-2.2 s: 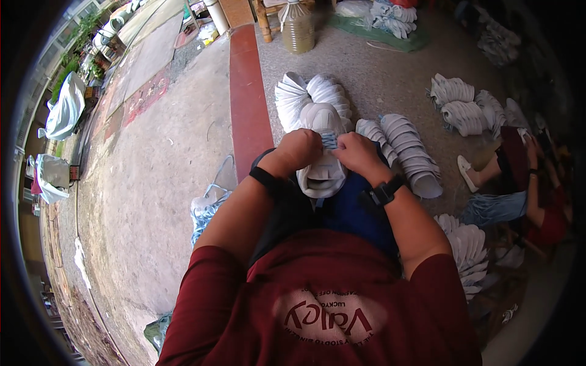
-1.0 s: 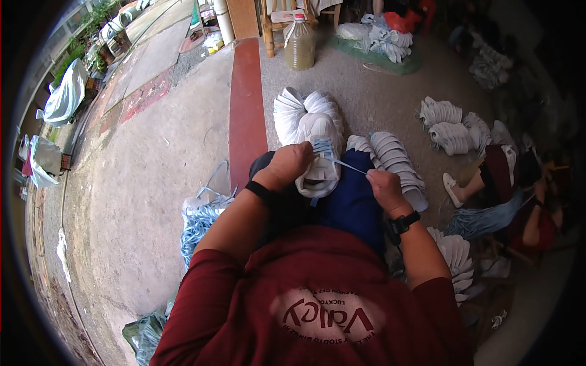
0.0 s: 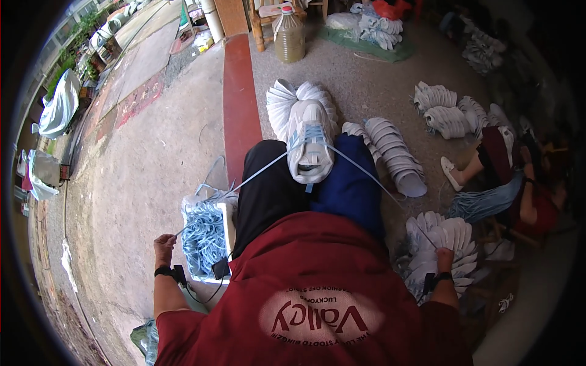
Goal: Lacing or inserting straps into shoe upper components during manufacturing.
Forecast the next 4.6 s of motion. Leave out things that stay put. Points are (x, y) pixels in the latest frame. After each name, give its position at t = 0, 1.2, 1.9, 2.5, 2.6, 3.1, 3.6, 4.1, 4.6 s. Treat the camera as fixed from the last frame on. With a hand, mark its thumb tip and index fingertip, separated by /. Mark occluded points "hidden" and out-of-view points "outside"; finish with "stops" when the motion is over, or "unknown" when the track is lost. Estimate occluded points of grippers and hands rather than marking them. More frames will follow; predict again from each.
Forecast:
left hand: (174, 237)/(175, 237) (294, 144)/(290, 146) (318, 149)/(317, 148) (269, 144)/(267, 149) (269, 138)/(268, 142) (304, 140)/(302, 138) (306, 142)/(300, 143) (295, 146)/(296, 150) (284, 149)/(288, 149)
right hand: (438, 249)/(436, 251) (323, 140)/(330, 143) (326, 146)/(328, 147) (310, 148)/(312, 148) (306, 149)/(310, 151) (313, 153)/(312, 145) (316, 147)/(310, 143) (300, 148)/(300, 148) (294, 146)/(294, 146)

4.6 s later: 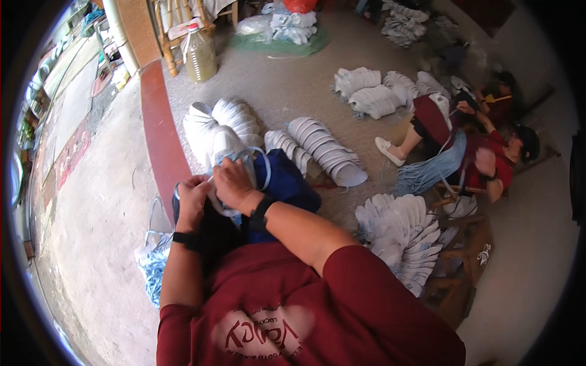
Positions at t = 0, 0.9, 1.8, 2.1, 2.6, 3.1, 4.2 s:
light blue shoelace: (229, 156) (233, 164) stops
left hand: (208, 183)/(213, 182) (137, 234)/(135, 237) (218, 165)/(218, 163) (227, 165)/(230, 173) (221, 163)/(220, 175) (210, 172)/(206, 170) (120, 267)/(120, 267)
right hand: (217, 178)/(217, 177) (387, 175)/(390, 182) (250, 166)/(252, 163) (252, 156)/(254, 155) (252, 157)/(252, 156) (264, 168)/(266, 161) (405, 189)/(408, 192)

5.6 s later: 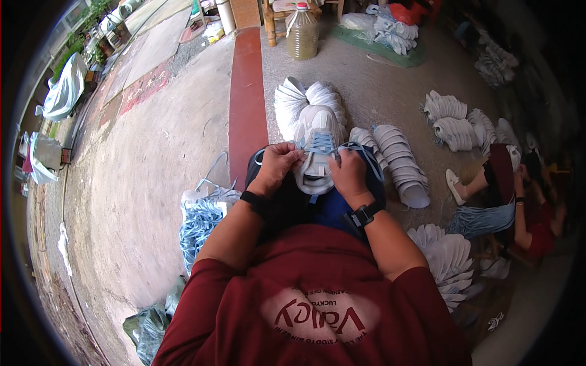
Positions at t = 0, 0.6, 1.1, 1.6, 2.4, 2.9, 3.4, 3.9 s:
left hand: (302, 150)/(301, 154) (310, 153)/(304, 154) (304, 156)/(302, 154) (312, 152)/(314, 152) (180, 194)/(177, 195) (279, 161)/(279, 156) (254, 169)/(256, 168) (204, 198)/(204, 198)
right hand: (333, 159)/(340, 157) (327, 157)/(327, 157) (316, 157)/(316, 157) (374, 168)/(370, 175) (444, 207)/(443, 210) (349, 173)/(349, 159) (387, 182)/(387, 183) (430, 212)/(430, 213)

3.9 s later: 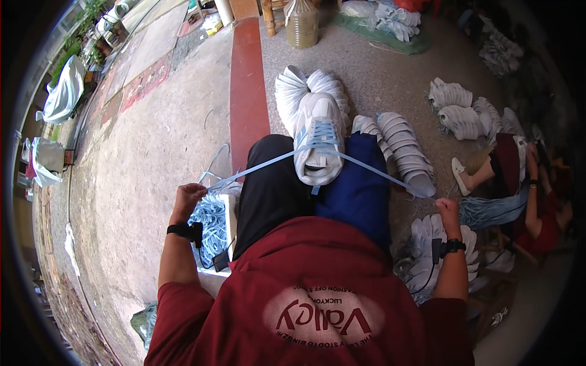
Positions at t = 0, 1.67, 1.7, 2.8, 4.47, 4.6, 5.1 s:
left hand: (205, 190)/(206, 191) (302, 145)/(301, 148) (302, 145)/(301, 148) (307, 148)/(305, 152) (299, 158)/(298, 158) (249, 165)/(247, 166) (266, 170)/(262, 165)
right hand: (437, 204)/(436, 205) (341, 146)/(345, 148) (340, 147)/(343, 149) (338, 152)/(340, 154) (388, 171)/(388, 177) (396, 177)/(399, 179) (320, 181)/(320, 177)

